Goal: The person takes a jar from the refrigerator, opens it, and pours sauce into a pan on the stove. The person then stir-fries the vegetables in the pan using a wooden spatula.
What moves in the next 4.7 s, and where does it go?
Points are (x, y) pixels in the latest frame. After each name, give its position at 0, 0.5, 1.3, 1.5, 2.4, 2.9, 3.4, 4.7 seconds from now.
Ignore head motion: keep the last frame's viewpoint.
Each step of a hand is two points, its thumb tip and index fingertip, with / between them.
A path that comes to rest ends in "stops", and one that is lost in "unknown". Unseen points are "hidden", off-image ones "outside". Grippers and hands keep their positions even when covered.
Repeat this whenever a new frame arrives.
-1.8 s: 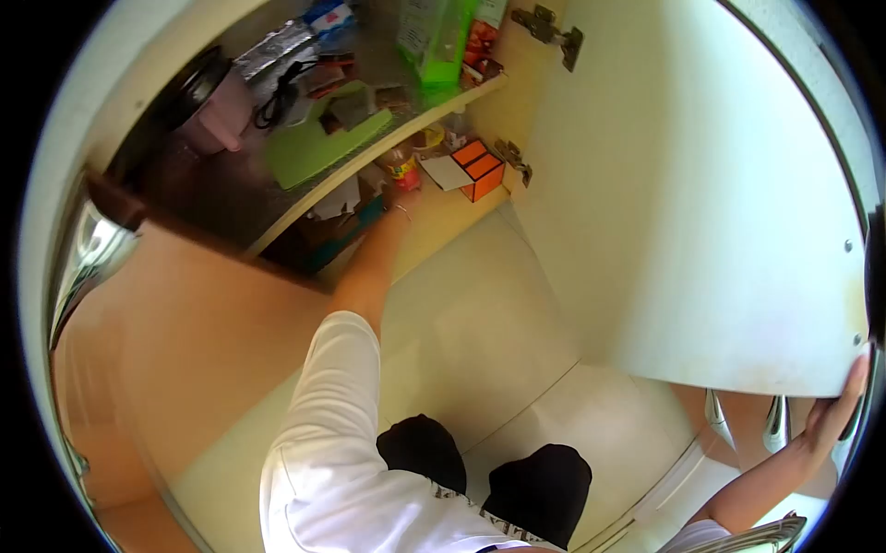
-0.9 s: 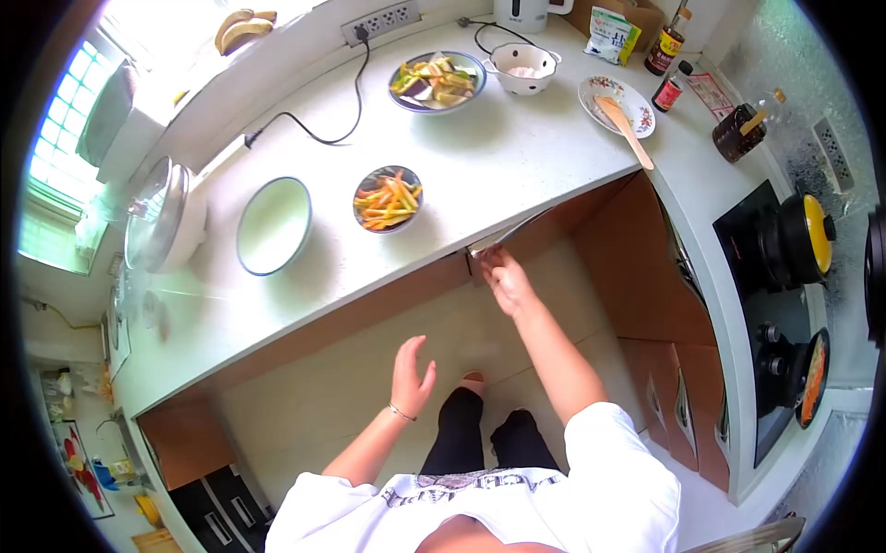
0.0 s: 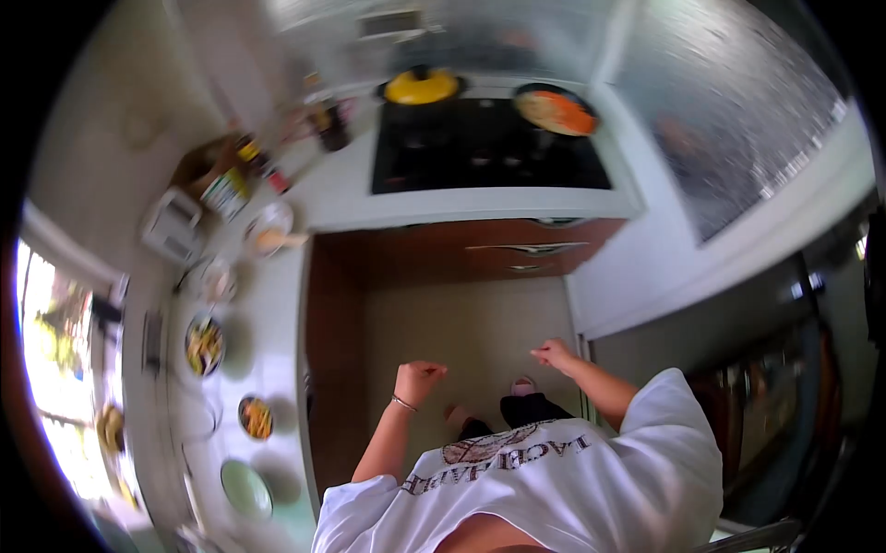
dark gray refrigerator door: hidden (785, 232) (795, 216) (799, 194) (809, 181) (824, 229) (813, 248) (826, 245)
glass jar of dark sauce: hidden hidden hidden hidden hidden (774, 236) (774, 236) (787, 251)
orange jar lid: hidden hidden hidden hidden hidden (775, 231) (775, 231) (787, 248)
left hand: (446, 367)/(444, 366) (671, 347)/(663, 351) (771, 219)/(768, 207) (767, 206)/(762, 194) (775, 222)/(772, 221) (774, 273)/(777, 272) (767, 256)/(769, 254) (782, 257)/(781, 246)
right hand: (530, 350)/(537, 356) (711, 360)/(702, 363) (779, 341)/(780, 336) (795, 258)/(795, 250) (786, 214)/(785, 214) (810, 273)/(810, 269) (821, 289)/(819, 285) (821, 290)/(820, 285)

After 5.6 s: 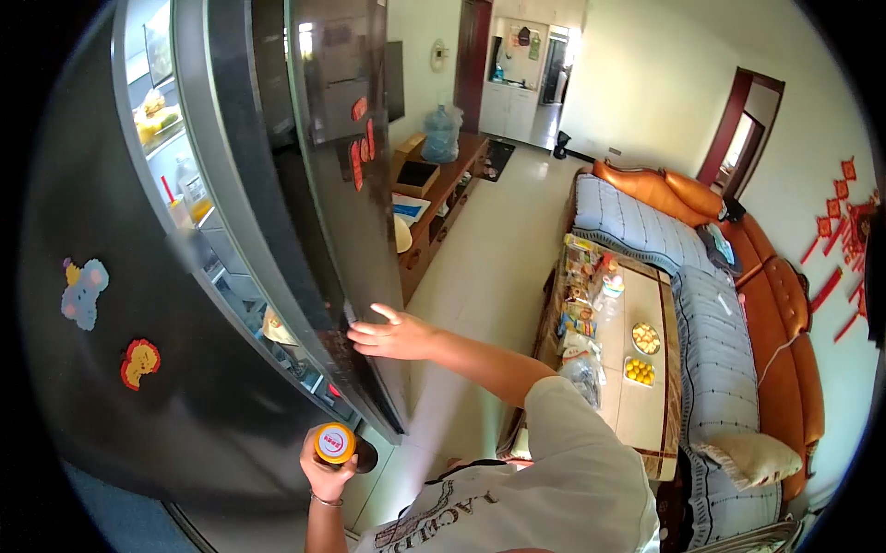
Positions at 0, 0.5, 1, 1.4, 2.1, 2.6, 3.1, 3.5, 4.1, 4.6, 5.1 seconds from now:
dark gray refrigerator door: (339, 207) (296, 185) (301, 229) hidden hidden hidden hidden hidden hidden hidden hidden
glass jar of dark sauce: (346, 451) (310, 469) (320, 523) outside hidden hidden hidden hidden hidden hidden hidden
orange jar lid: (334, 444) (299, 467) (314, 518) outside hidden hidden hidden hidden hidden hidden hidden
left hand: (356, 455)/(338, 434) (323, 467)/(299, 460) (326, 501)/(300, 508) outside unknown
right hand: (376, 344)/(366, 342) (308, 316)/(276, 315) (286, 376)/(266, 372) outside unknown

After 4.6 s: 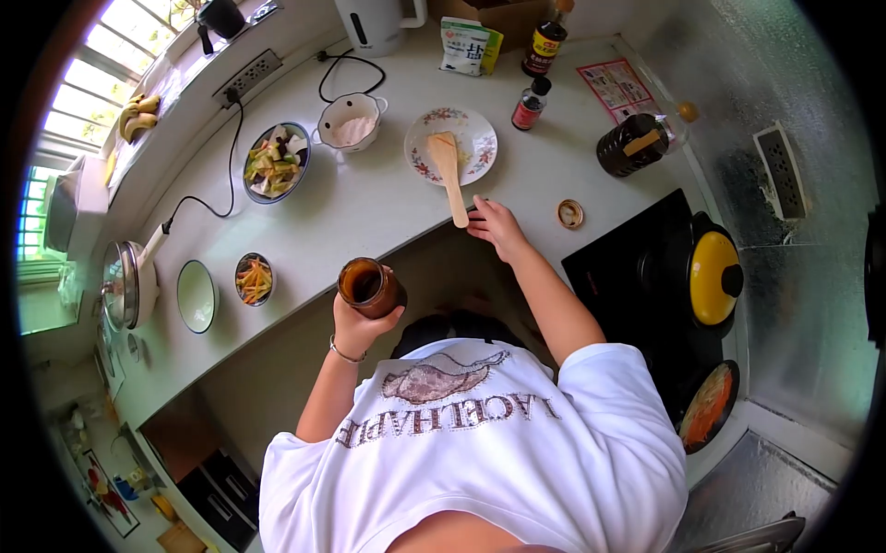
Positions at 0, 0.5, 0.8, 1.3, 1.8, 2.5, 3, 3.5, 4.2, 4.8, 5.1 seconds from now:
glass jar of dark sauce: (371, 288) (339, 301) (328, 307) (345, 308) (603, 340) (745, 442) (744, 437) (741, 422) (743, 431) stops
wooden spatula: (448, 176) (468, 160) (460, 167) (479, 175) (708, 388) (719, 475) (708, 465) (707, 455) (713, 444) (717, 441) (720, 440)
left hand: (403, 311)/(383, 272) (366, 321)/(345, 288) (355, 328)/(336, 294) (368, 333)/(351, 294) (589, 373)/(612, 318) (730, 448)/(755, 436) (736, 436)/(755, 432) (732, 421)/(750, 419) (739, 425)/(751, 433) (746, 422)/(755, 429) (748, 421)/(756, 433)
right hand: (481, 198)/(477, 206) (483, 200)/(482, 194) (491, 217)/(488, 190) (493, 226)/(486, 218) (673, 452)/(671, 438) (697, 504)/(700, 495) (689, 496)/(690, 487) (689, 487)/(691, 478) (697, 476)/(698, 468) (702, 473)/(703, 464) (704, 474)/(705, 464)

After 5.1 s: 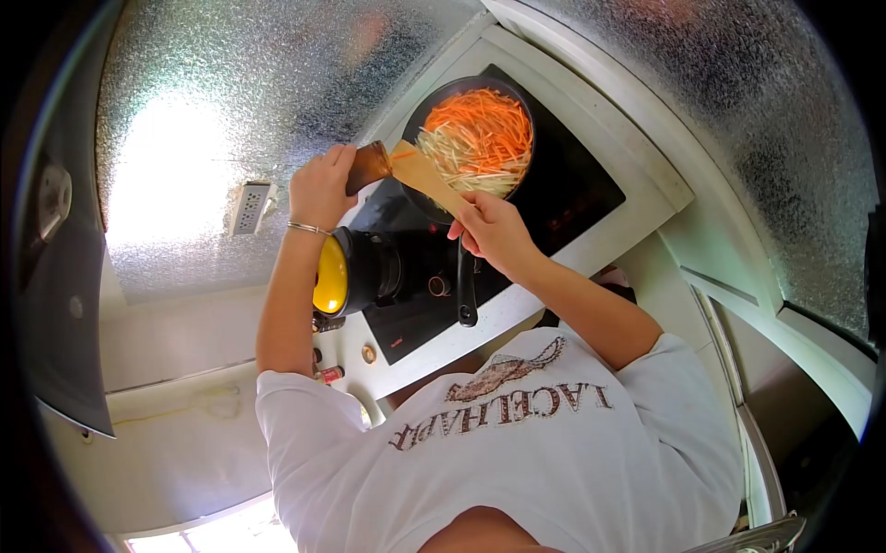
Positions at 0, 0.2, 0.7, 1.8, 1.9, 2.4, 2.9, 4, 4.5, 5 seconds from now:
glass jar of dark sauce: (365, 166) (364, 167) hidden (359, 172) (358, 170) (358, 168) (353, 175) (371, 184) (379, 188) (383, 196)

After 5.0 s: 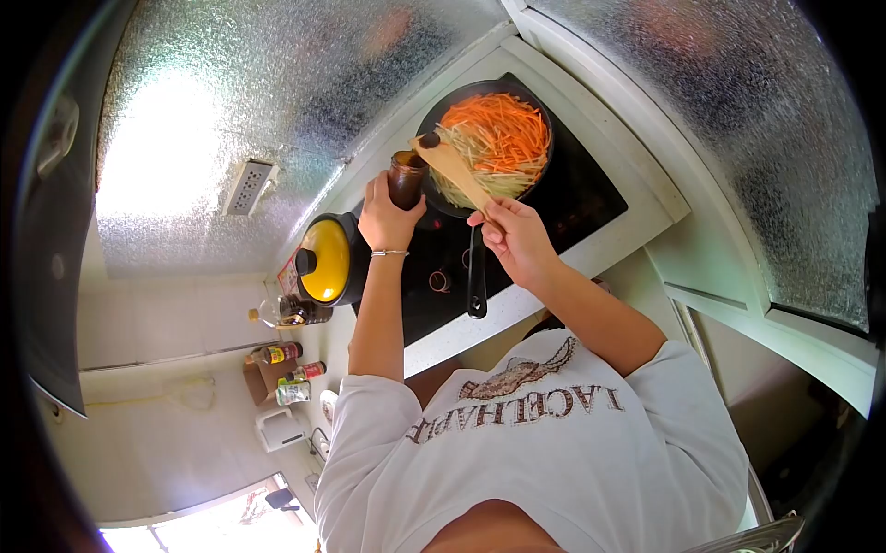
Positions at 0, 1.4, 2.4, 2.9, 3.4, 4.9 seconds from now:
glass jar of dark sauce: (406, 180) (329, 371) (337, 384) (328, 401) (316, 367) (307, 365)
wooden spatula: (453, 170) (464, 196) (443, 176) (428, 203) (416, 230) (470, 148)
left hand: (423, 198)/(390, 173) (358, 372)/(337, 350) (356, 375)/(340, 376) (341, 389)/(331, 395) (327, 357)/(322, 366) (504, 301)/(526, 305)
right hand: (491, 202)/(482, 208) (495, 198)/(485, 190) (473, 171)/(469, 165) (444, 194)/(439, 186) (425, 228)/(425, 219) (490, 161)/(484, 151)

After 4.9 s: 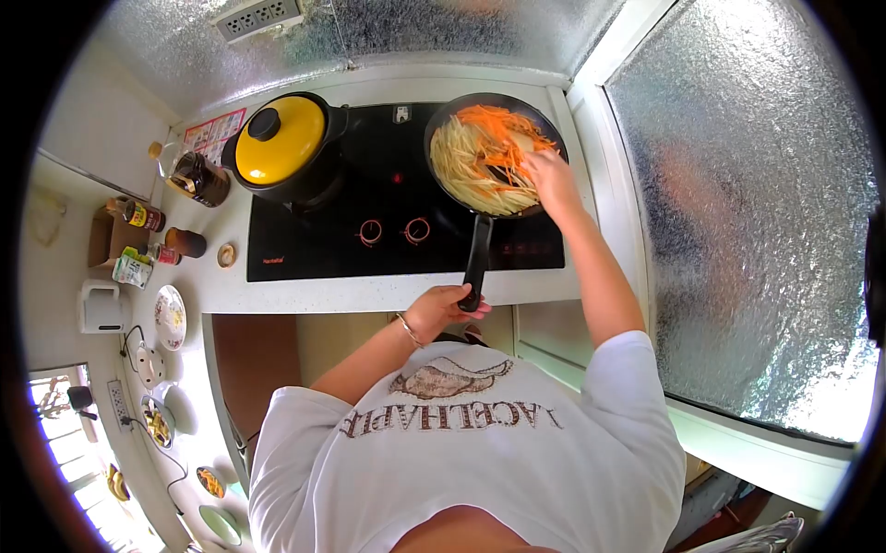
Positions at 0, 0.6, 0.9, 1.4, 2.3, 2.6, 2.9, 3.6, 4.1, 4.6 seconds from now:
wooden spatula: (523, 147) (526, 145) (514, 179) (486, 142) (486, 143) (482, 155) (495, 115) (493, 137) (475, 139) (497, 130)
left hand: (469, 284)/(483, 297) (484, 286)/(498, 296) (476, 281)/(489, 292) (466, 278)/(479, 288) (452, 261)/(462, 274) (450, 261)/(460, 275) stops
right hand: (531, 167)/(530, 157) (535, 161)/(536, 152) (527, 206)/(527, 193) (497, 164)/(499, 156) (500, 162)/(500, 150) (501, 176)/(499, 166) (512, 130)/(512, 122) (512, 148)/(513, 140) (496, 145)/(496, 136) (523, 112)/(522, 120)

